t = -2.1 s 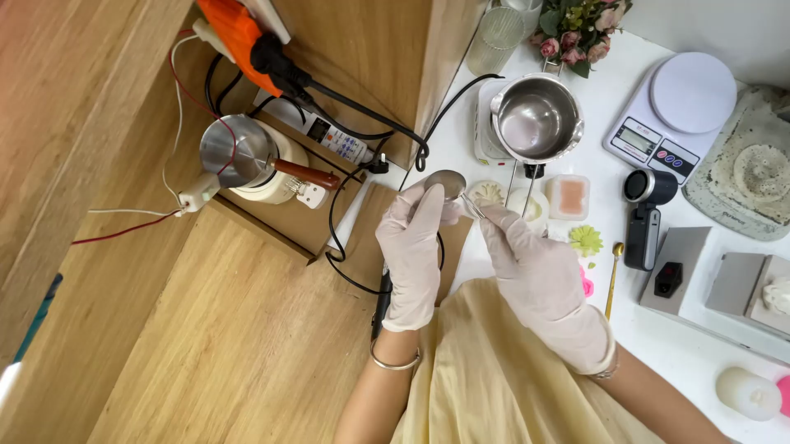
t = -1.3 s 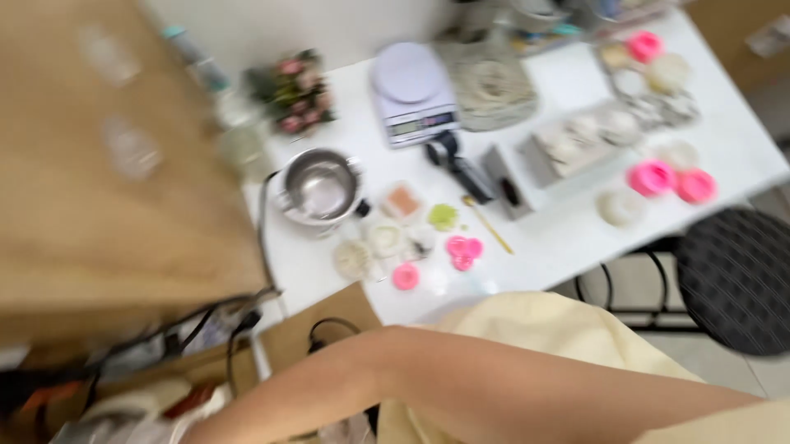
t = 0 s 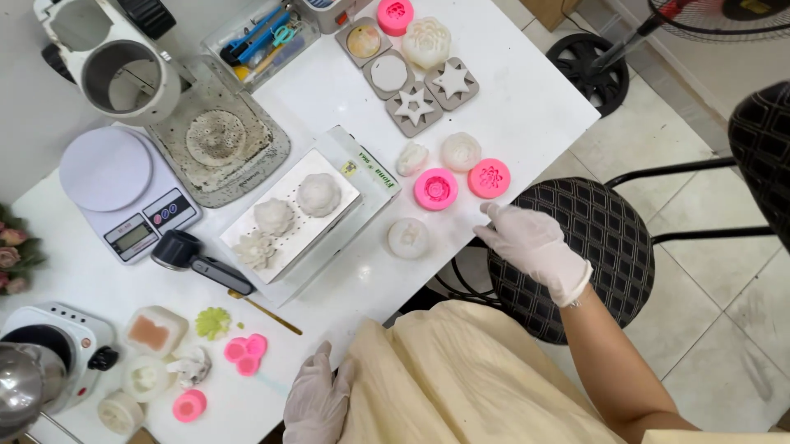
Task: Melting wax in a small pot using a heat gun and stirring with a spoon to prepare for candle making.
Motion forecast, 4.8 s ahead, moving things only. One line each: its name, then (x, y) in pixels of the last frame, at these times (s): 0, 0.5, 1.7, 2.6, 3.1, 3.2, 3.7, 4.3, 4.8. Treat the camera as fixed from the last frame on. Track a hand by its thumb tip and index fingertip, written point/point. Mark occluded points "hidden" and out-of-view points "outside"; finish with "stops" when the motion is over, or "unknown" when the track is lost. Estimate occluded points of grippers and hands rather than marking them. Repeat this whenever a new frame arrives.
steel melting pot with wire handle: (17, 385) (17, 385) (17, 385) (17, 385) (12, 252) (23, 244) (70, 239) (98, 235) (83, 242)
white wax lump: (411, 158) (450, 158) (131, 215) (109, 237) stops
left hand: (350, 366)/(322, 343) (340, 348)/(319, 324) (97, 225)/(102, 218) (164, 286)/(157, 278) (156, 276)/(168, 275) (157, 277)/(170, 275) (159, 270)/(177, 288) (158, 277)/(176, 291) (133, 296)/(88, 282)
right hand: (477, 232)/(485, 213) (462, 154)/(448, 143) (355, 310)/(360, 289) (333, 314)/(342, 294) (333, 300)/(344, 281) (332, 303)/(344, 285) (334, 314)/(343, 295) (322, 302)/(338, 281) (338, 259)/(371, 227)

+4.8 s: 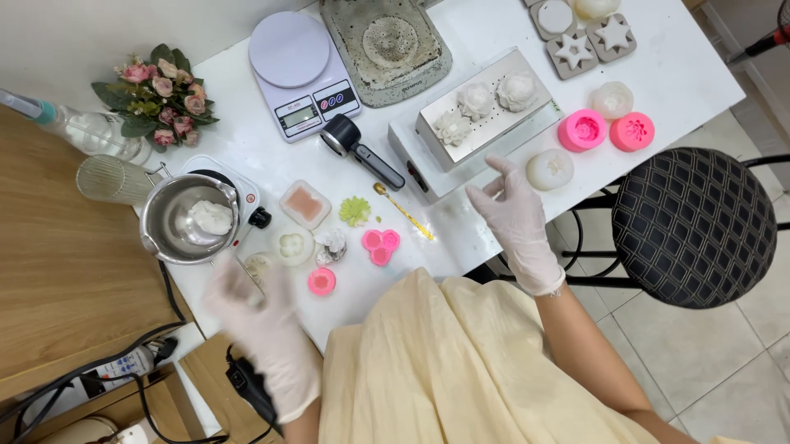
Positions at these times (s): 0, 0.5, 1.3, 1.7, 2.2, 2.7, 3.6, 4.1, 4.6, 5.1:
small gold spoon: (402, 211) (402, 211) (402, 211) (402, 211) (402, 211) (402, 211) (402, 211) (402, 211) (415, 195) (316, 249)
white wax flower: (452, 128) (464, 128) (551, 144) (579, 177) (530, 229) (287, 246) (174, 251) stops
left hand: (277, 264)/(223, 259) (486, 148)/(439, 95) (555, 171)/(503, 122) (572, 197)/(538, 145) (516, 235)/(504, 221) (307, 250)/(278, 236) (201, 267)/(178, 262) (273, 277)/(266, 268) (263, 288)/(222, 283) (283, 265)/(278, 233)
right hand: (470, 192)/(491, 158) (541, 215)/(551, 186) (557, 158)/(528, 121) (577, 181)/(572, 150) (525, 222)/(525, 196) (431, 246)/(415, 228) (398, 263)/(391, 244) (429, 227)/(438, 214) (433, 222)/(447, 210) (376, 263)/(367, 270)

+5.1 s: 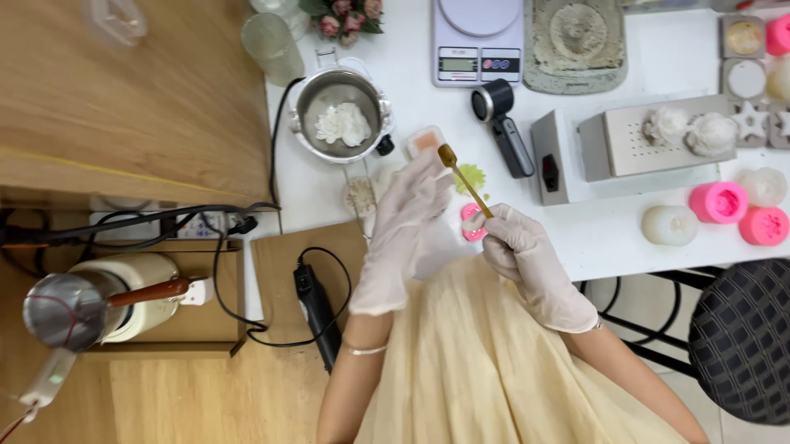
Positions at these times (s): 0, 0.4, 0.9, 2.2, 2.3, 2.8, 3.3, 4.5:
small gold spoon: (467, 183) (387, 180) (397, 119) hidden hidden (363, 142) hidden (357, 132)
left hand: (427, 183)/(424, 152) (373, 162)/(387, 152) (320, 126)/(331, 137) (379, 205)/(367, 194) (380, 203)/(373, 193) (377, 200)/(375, 196) stops
right hand: (491, 225)/(477, 228) (421, 208)/(405, 233) (434, 152)/(413, 171) (383, 136)/(381, 137) (385, 130)/(394, 131) (385, 140)/(387, 146) (387, 119)/(395, 125) (379, 130)/(380, 129)

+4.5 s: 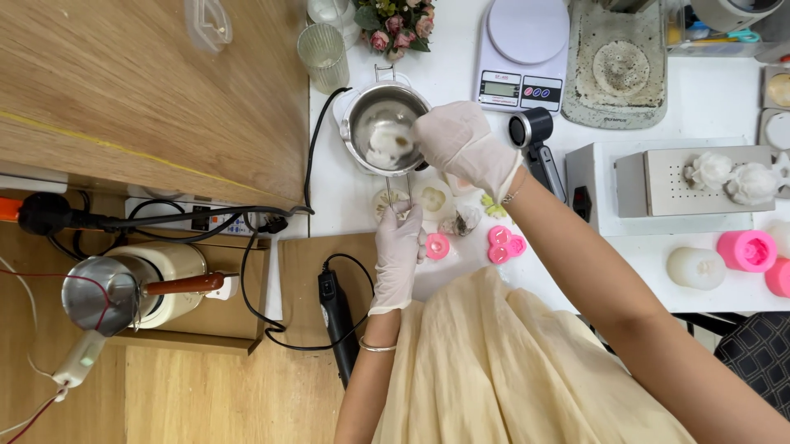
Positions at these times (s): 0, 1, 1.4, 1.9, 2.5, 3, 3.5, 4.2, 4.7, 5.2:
black heat gun with red nozzle: (339, 331) (339, 331) (339, 331) (339, 331) (339, 331) (347, 330) (303, 318) (296, 303) (288, 264) (351, 147)
small gold spoon: (407, 141) hidden hidden (455, 146) (506, 205) (534, 230) (526, 229) (507, 206) (507, 205) (493, 199)
left hand: (417, 205)/(417, 206) (413, 205)/(411, 205) (408, 205)/(407, 202) (312, 221)/(366, 198) (312, 328)/(301, 324) (350, 280)/(321, 274) (298, 297)/(269, 291) (230, 319)/(271, 272) (310, 283)/(240, 267) (363, 116)/(318, 94)
right hand: (427, 141)/(427, 140) (424, 139)/(427, 142) (426, 147)/(425, 147) (483, 165)/(474, 167) (540, 222)/(541, 231) (569, 253)/(563, 261) (559, 251)/(552, 257) (541, 226)/(535, 234) (541, 223)/(536, 230) (528, 214)/(521, 219)

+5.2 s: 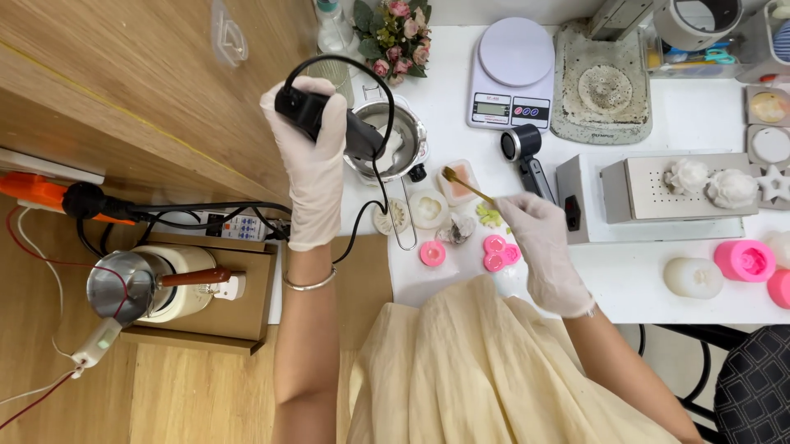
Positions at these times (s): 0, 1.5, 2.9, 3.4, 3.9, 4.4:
black heat gun with red nozzle: (331, 125) (313, 107) (313, 110) (339, 93) (334, 92) (328, 92)
small gold spoon: (469, 187) (408, 136) (412, 132) (415, 136) (401, 145) (400, 146)
left hand: (341, 99)/(305, 83) (298, 75)/(283, 66) (301, 77)/(284, 69) (349, 58)/(321, 40) (338, 55)/(311, 39) (332, 53)/(307, 40)
right hand: (500, 200)/(496, 206) (422, 140)/(428, 140) (427, 131)/(433, 137) (433, 136)/(436, 142) (408, 151)/(409, 147) (408, 149)/(409, 147)

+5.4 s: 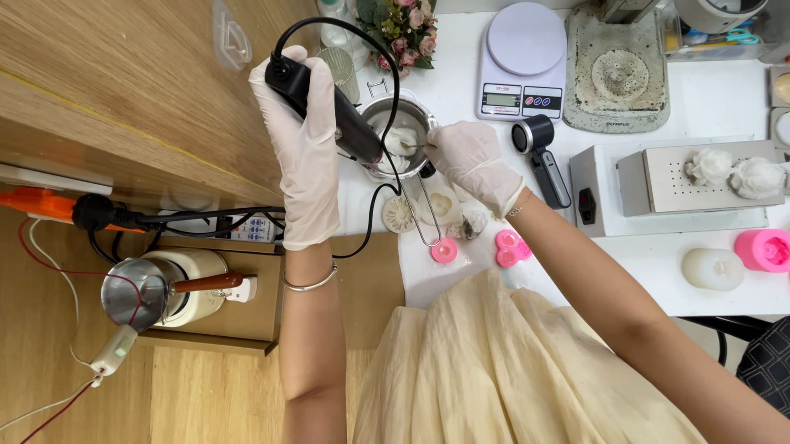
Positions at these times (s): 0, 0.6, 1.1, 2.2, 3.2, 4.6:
small gold spoon: (417, 146) (411, 146) hidden (422, 152) (417, 159) (434, 128)
left hand: (322, 69)/(302, 56) (324, 75)/(303, 59) (320, 73)/(300, 60) (309, 76)/(293, 63) (309, 81)/(285, 62) (324, 74)/(310, 58)
right hand: (427, 151)/(432, 149) (422, 145)/(427, 145) (423, 159)/(428, 156) (426, 158)/(426, 154) (425, 162)/(428, 157) (457, 126)/(454, 123)

